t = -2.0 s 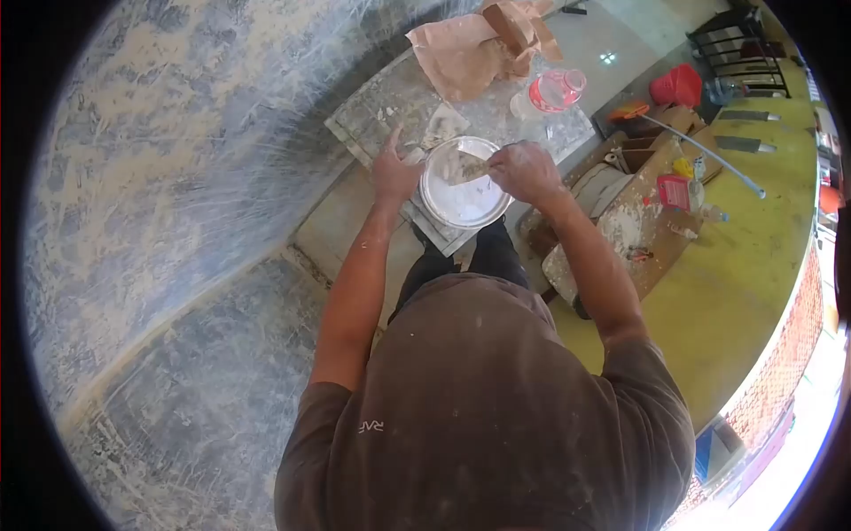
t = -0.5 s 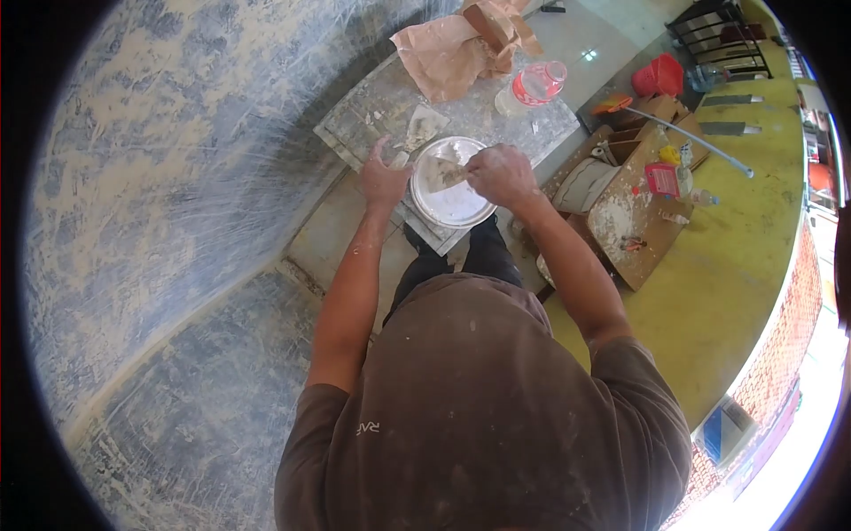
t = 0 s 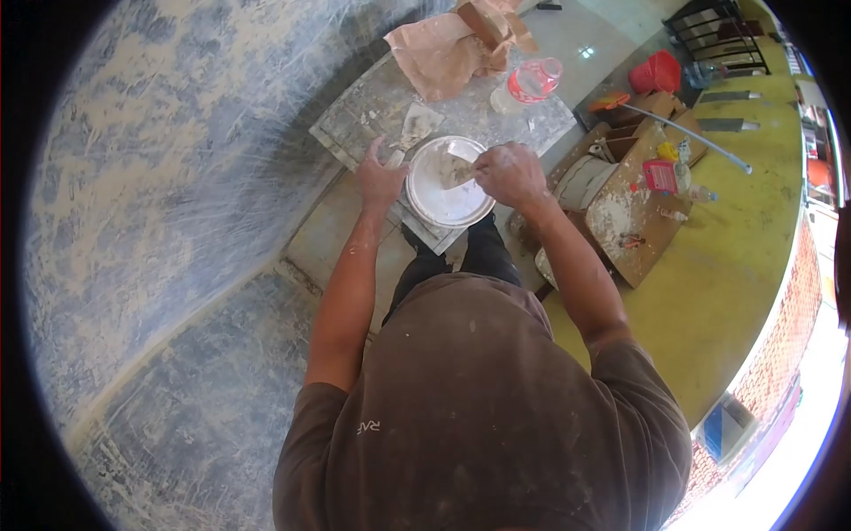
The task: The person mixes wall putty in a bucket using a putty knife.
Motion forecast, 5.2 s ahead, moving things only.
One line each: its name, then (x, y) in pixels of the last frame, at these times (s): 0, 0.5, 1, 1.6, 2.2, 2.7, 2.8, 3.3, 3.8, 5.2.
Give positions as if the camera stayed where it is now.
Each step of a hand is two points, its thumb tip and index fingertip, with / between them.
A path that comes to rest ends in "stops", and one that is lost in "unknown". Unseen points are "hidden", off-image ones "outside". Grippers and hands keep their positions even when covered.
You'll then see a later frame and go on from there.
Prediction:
round white plastic bucket lid: (451, 182) (451, 182) (451, 182) (451, 182) (453, 189) (459, 176) (460, 175) (460, 174) (472, 172) (472, 172)
putty knife with brownish blade: (471, 170) (468, 169) (484, 182) (468, 167) (486, 193) (498, 188) (500, 201) (473, 200) (472, 214) (466, 192)
putty knife with white-coated blade and handle: (406, 141) (407, 143) (406, 142) (405, 142) (411, 150) (407, 155) (409, 158) (400, 162) (385, 143) (385, 143)
left hand: (410, 168)/(385, 138) (409, 167)/(384, 139) (407, 168)/(385, 142) (409, 168)/(384, 141) (413, 172)/(392, 148) (408, 176)/(387, 159) (409, 177)/(387, 161) (410, 177)/(386, 171) (422, 188)/(421, 147) (439, 205)/(421, 178)
right hand: (483, 172)/(480, 167) (482, 169)/(479, 168) (487, 185)/(490, 180) (480, 172)/(477, 171) (503, 196)/(503, 193) (508, 190)/(508, 189) (510, 206)/(513, 205) (481, 209)/(481, 202) (479, 233)/(477, 212) (465, 210)/(465, 196)

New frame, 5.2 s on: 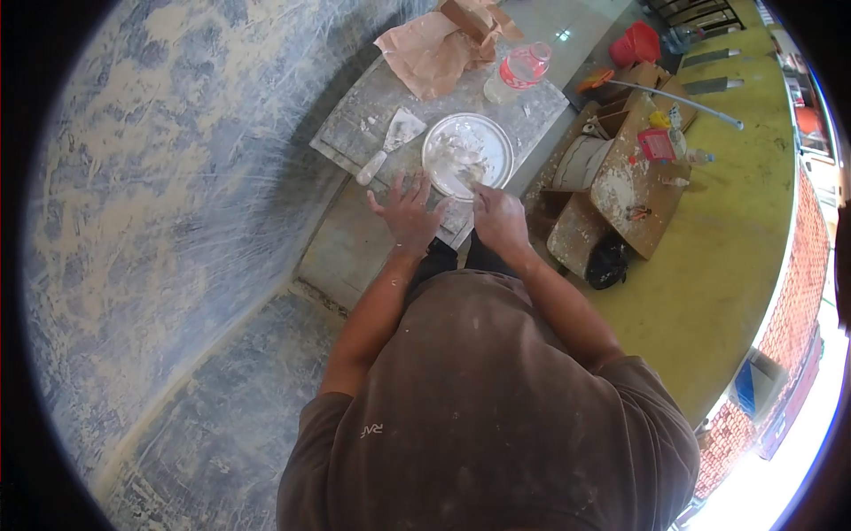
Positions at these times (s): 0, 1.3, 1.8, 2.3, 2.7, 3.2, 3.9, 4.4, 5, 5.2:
putty knife with brownish blade: (475, 183) (520, 168) (511, 172) (530, 159) (520, 149) (510, 130) (499, 143) (517, 159) (522, 164) (534, 166)
left hand: (450, 200)/(429, 175) (461, 202)/(430, 173) (461, 199)/(429, 171) (461, 197)/(428, 173) (459, 196)/(429, 171) (451, 199)/(433, 166) (452, 195)/(435, 166) (454, 198)/(442, 171) (443, 184)/(426, 157) (397, 166)/(374, 142)
right hand: (476, 201)/(475, 187) (537, 178)/(531, 170) (522, 181)/(519, 173) (543, 166)/(535, 159) (539, 150)/(530, 144) (520, 127)/(514, 123) (508, 137)/(508, 138) (529, 158)/(528, 152) (535, 163)/(530, 157) (550, 166)/(547, 165)

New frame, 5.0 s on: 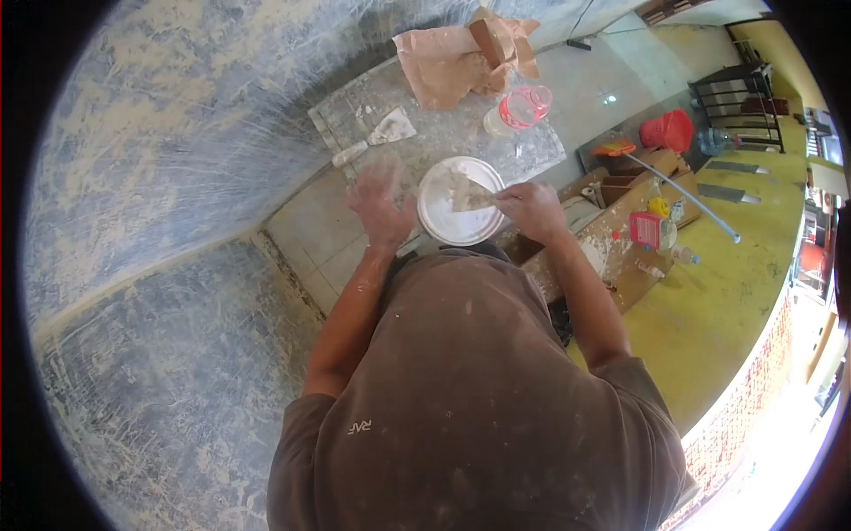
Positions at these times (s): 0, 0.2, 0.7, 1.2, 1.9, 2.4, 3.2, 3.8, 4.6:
round white plastic bucket lid: (461, 202) (461, 202) (463, 193) (437, 189) stops
putty knife with brownish blade: (488, 199) (500, 205) (483, 188) (465, 192) (436, 238) (434, 203) (427, 209) (420, 210) (405, 217)
putty knife with white-coated blade and handle: (370, 141) (370, 141) (370, 141) (370, 141) (382, 144) (490, 198) (465, 190) (461, 209) (462, 201)
left hand: (409, 192)/(402, 162) (374, 160)/(362, 131) (425, 199)/(410, 200) (406, 167)/(400, 176) (437, 207)/(446, 215) (428, 215)/(438, 214) (415, 214)/(425, 224) (422, 223)/(423, 223) (404, 230)/(408, 236)
right hand: (500, 202)/(499, 195) (515, 210)/(515, 209) (493, 191)/(496, 189) (465, 197)/(471, 182) (344, 162)/(339, 152) (490, 229)/(499, 213) (475, 209)/(474, 206) (470, 238)/(475, 218) (471, 232)/(472, 210)

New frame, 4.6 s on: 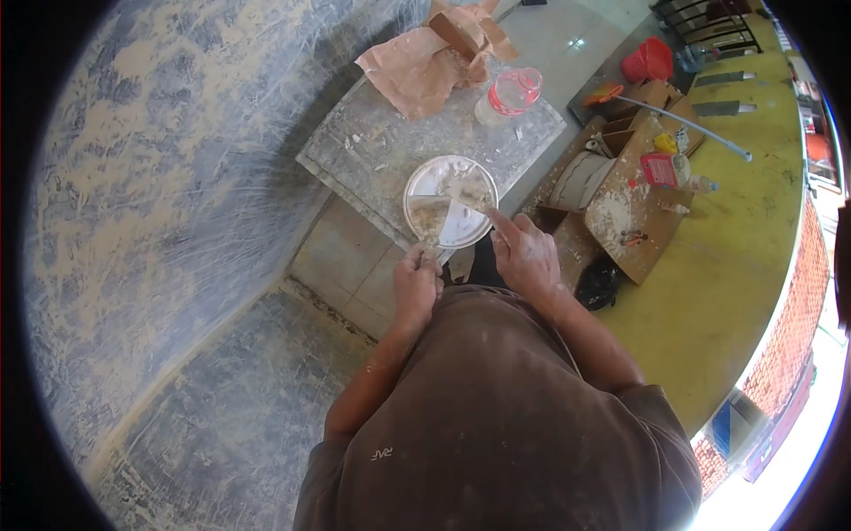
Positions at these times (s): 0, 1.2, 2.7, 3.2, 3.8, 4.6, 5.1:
putty knife with brownish blade: (429, 238) (447, 225) (424, 208) (429, 215) (411, 219) (408, 226) (408, 227)
putty knife with white-coated blade and handle: (481, 206) (513, 200) (506, 157) (494, 154) stops
clear plastic bottle with red label: (509, 97) (509, 97) (509, 97) (512, 101) (506, 196) (501, 206) (502, 205)
left hand: (432, 251)/(437, 255) (443, 234)/(455, 240) (430, 222)/(417, 212) (436, 227)/(429, 224) (414, 235)/(404, 226) (409, 244)/(400, 234) (410, 244)/(401, 233)
right hand: (499, 237)/(494, 214) (532, 232)/(526, 209) (525, 175)/(524, 158) (498, 125)/(531, 85) (515, 222)/(511, 174) (511, 228)/(505, 181) (511, 226)/(505, 181)

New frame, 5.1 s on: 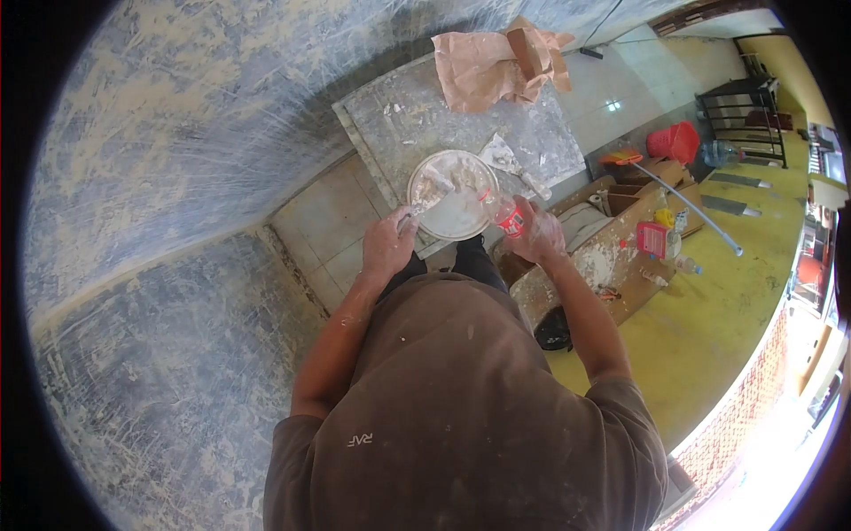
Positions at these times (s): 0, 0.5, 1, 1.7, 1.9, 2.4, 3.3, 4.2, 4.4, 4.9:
round white plastic bucket lid: (452, 195) (452, 195) (452, 195) (452, 195) (452, 195) (452, 195) (452, 195) (452, 193) (449, 199) (444, 212)
putty knife with brownish blade: (418, 204) (418, 205) (419, 205) (430, 217) (438, 227) (472, 235) (463, 195) (465, 207) (466, 222) (468, 224)
clear plastic bottle with red label: (508, 216) (509, 215) (510, 215) (574, 144) (569, 123) (566, 131) stops
left hand: (415, 220)/(409, 209) (417, 219)/(409, 209) (417, 220)/(409, 209) (424, 232)/(427, 238) (436, 237)/(437, 235) (475, 262)/(473, 253) (417, 211)/(405, 207) (420, 209)/(405, 197) (415, 215)/(400, 203) (415, 234)/(413, 220)
right hand: (509, 238)/(517, 196) (510, 237)/(517, 195) (512, 236)/(517, 195) (547, 142)/(585, 127) (542, 128)/(580, 112) (468, 249)/(486, 219) (464, 207)/(468, 192) (465, 214)/(465, 204) (467, 229)/(469, 221) (474, 237)/(476, 220)

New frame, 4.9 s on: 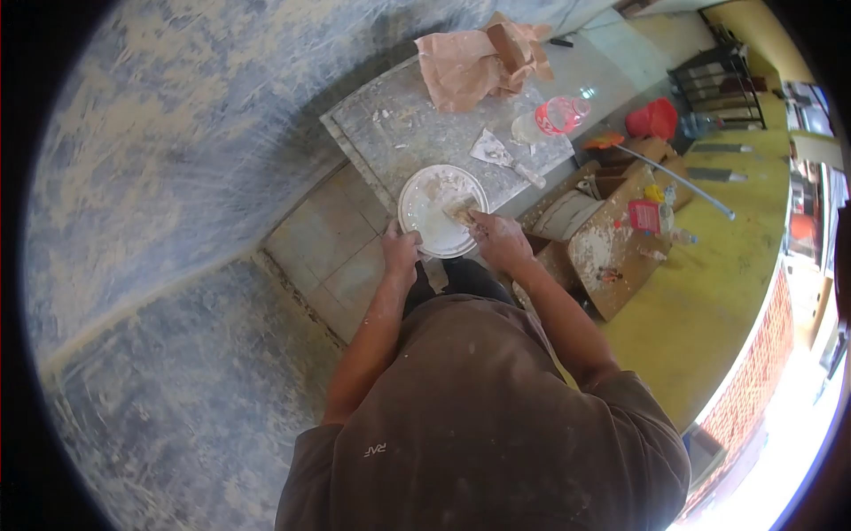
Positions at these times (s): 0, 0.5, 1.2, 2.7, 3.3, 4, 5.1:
round white plastic bucket lid: (443, 211) (462, 225) (452, 283) (307, 441) (311, 451) (319, 437) (323, 426)
putty knife with brownish blade: (469, 219) (513, 214) (465, 291) (302, 460) (301, 478) (312, 461) (308, 450)
left hand: (418, 236)/(414, 223) (456, 269)/(442, 225) (458, 345)/(425, 297) (335, 474)/(298, 453) (344, 480)/(304, 463) (351, 472)/(309, 452) (358, 462)/(316, 444)
right hand: (477, 231)/(477, 214) (530, 226)/(516, 214) (494, 280)/(475, 273) (316, 458)/(302, 458) (306, 477)/(298, 476) (318, 456)/(311, 458) (321, 445)/(307, 450)

